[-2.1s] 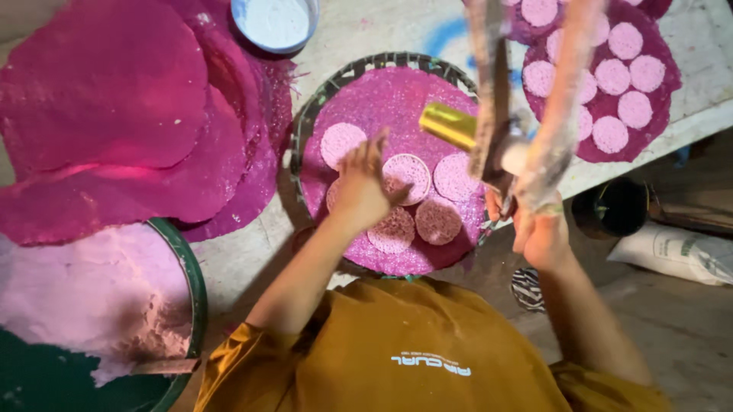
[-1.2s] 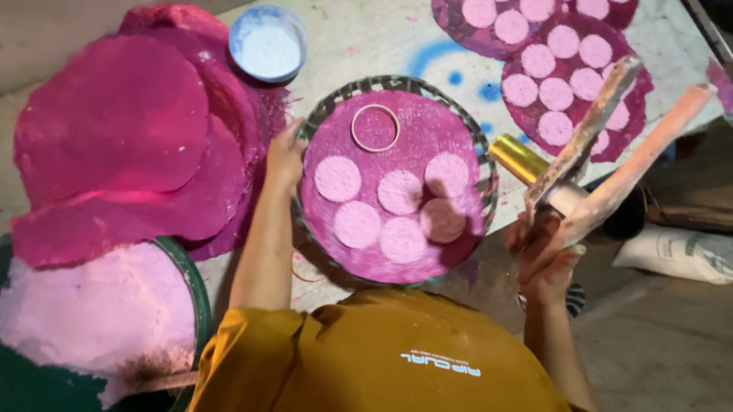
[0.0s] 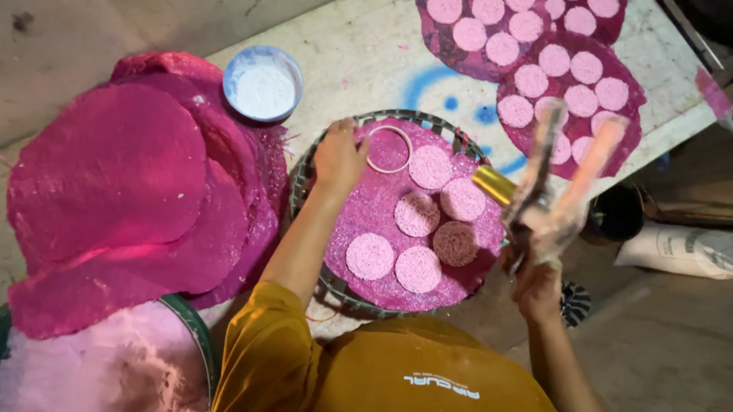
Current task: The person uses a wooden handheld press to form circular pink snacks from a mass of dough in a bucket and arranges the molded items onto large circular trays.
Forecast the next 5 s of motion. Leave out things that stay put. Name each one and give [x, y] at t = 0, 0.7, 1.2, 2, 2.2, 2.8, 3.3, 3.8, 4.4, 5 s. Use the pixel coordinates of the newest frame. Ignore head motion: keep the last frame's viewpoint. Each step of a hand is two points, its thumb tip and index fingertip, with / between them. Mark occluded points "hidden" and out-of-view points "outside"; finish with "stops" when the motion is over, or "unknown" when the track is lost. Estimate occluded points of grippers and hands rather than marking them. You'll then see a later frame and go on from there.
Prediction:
wooden press with brass nozzle: [538, 212] [389, 128] [397, 125] [392, 121] [394, 110] [445, 90] [536, 151] [577, 184] [620, 207] [451, 304]
pale ring mold: [387, 150] [384, 159] [384, 159] [384, 159] [384, 159] [394, 150] [391, 153] [397, 151] [376, 173] [365, 196]
left hand: [371, 137]/[359, 127] [281, 79]/[307, 88] [310, 84]/[325, 94] [309, 73]/[322, 84] [302, 60]/[325, 67] [381, 148]/[375, 109] [379, 170]/[387, 142] [391, 168]/[399, 135] [389, 200]/[352, 138] [458, 340]/[463, 275]
right hand: [555, 269]/[516, 240] [421, 131]/[442, 165] [428, 130]/[441, 143] [423, 126]/[433, 141] [427, 122]/[434, 133] [471, 116]/[467, 139] [553, 196]/[510, 199] [588, 229]/[543, 201] [623, 250]/[576, 232] [514, 343]/[508, 302]

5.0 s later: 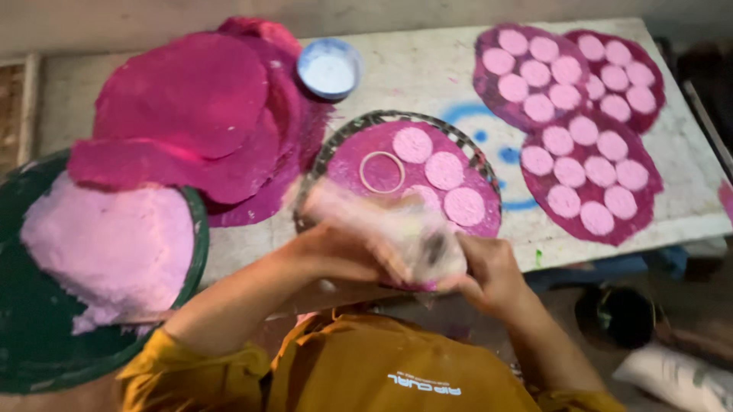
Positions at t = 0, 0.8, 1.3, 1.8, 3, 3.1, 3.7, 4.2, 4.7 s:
wooden press with brass nozzle: [407, 238] [6, 400] outside outside outside outside outside outside outside
flat wooden dough spatula: [143, 317] [143, 317] [143, 317] [101, 240] [57, 251] [65, 246] [49, 280] [42, 296] [49, 274]
left hand: [403, 271]/[424, 214] outside/[23, 357] outside outside outside outside outside outside outside
right hand: [449, 283]/[458, 260] [49, 386]/[120, 356] outside [59, 278]/[65, 269] [5, 279]/[20, 269] outside/[1, 278] [22, 290]/[28, 296] [26, 311]/[11, 292] [96, 302]/[71, 276]

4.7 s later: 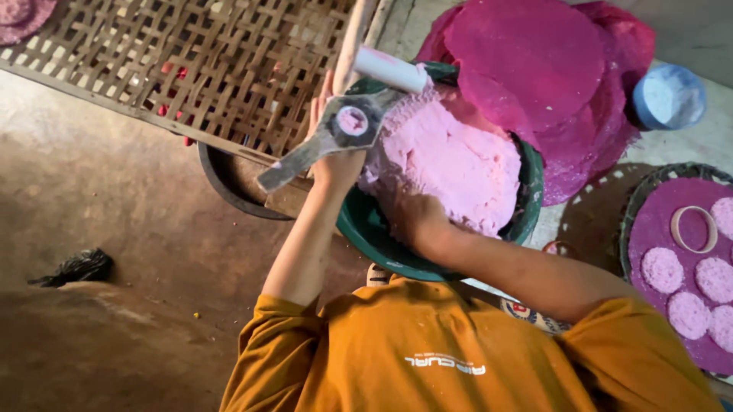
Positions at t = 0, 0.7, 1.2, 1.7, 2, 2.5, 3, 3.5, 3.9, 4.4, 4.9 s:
wooden press with brass nozzle: [349, 114] [405, 154] [383, 158] [387, 154] [375, 119] [370, 96] [550, 223] [732, 354] outside outside outside
pale ring mold: [694, 230] [694, 230] [694, 230] [694, 230] [694, 230] [694, 230] [694, 230] [694, 230] [679, 231] [663, 232] [648, 233]
flat wooden dough spatula: [451, 193] [485, 174] [569, 197] [544, 202] [443, 185] [442, 188] [424, 218] [408, 246] stops
left hand: [373, 121]/[352, 101] [408, 168]/[401, 112] [393, 164]/[401, 159] [406, 168]/[396, 148] [388, 140]/[369, 94] [377, 121]/[366, 88] [517, 259]/[539, 234] [688, 358]/[702, 335] outside [648, 219]/[642, 206] outside
right hand: [396, 218]/[388, 185] [492, 174]/[489, 176] [542, 215]/[513, 193] [479, 203]/[469, 188] [440, 192]/[427, 152] [451, 203]/[441, 174] [593, 201]/[599, 149] outside outside outside outside/[730, 321]

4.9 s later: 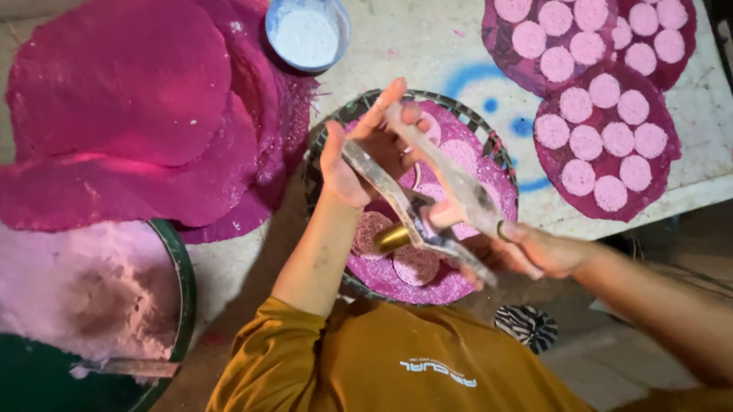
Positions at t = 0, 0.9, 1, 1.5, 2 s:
wooden press with brass nozzle: [441, 213] [392, 153] [398, 153] [392, 144] [403, 139]
left hand: [333, 123]/[395, 95] [282, 101]/[305, 94] [291, 105]/[314, 98] [296, 73]/[310, 74] [305, 65]/[328, 66]
right hand: [506, 221]/[457, 253] [438, 161]/[449, 212] [443, 161]/[459, 211] [430, 160]/[446, 194] [448, 154]/[457, 192]

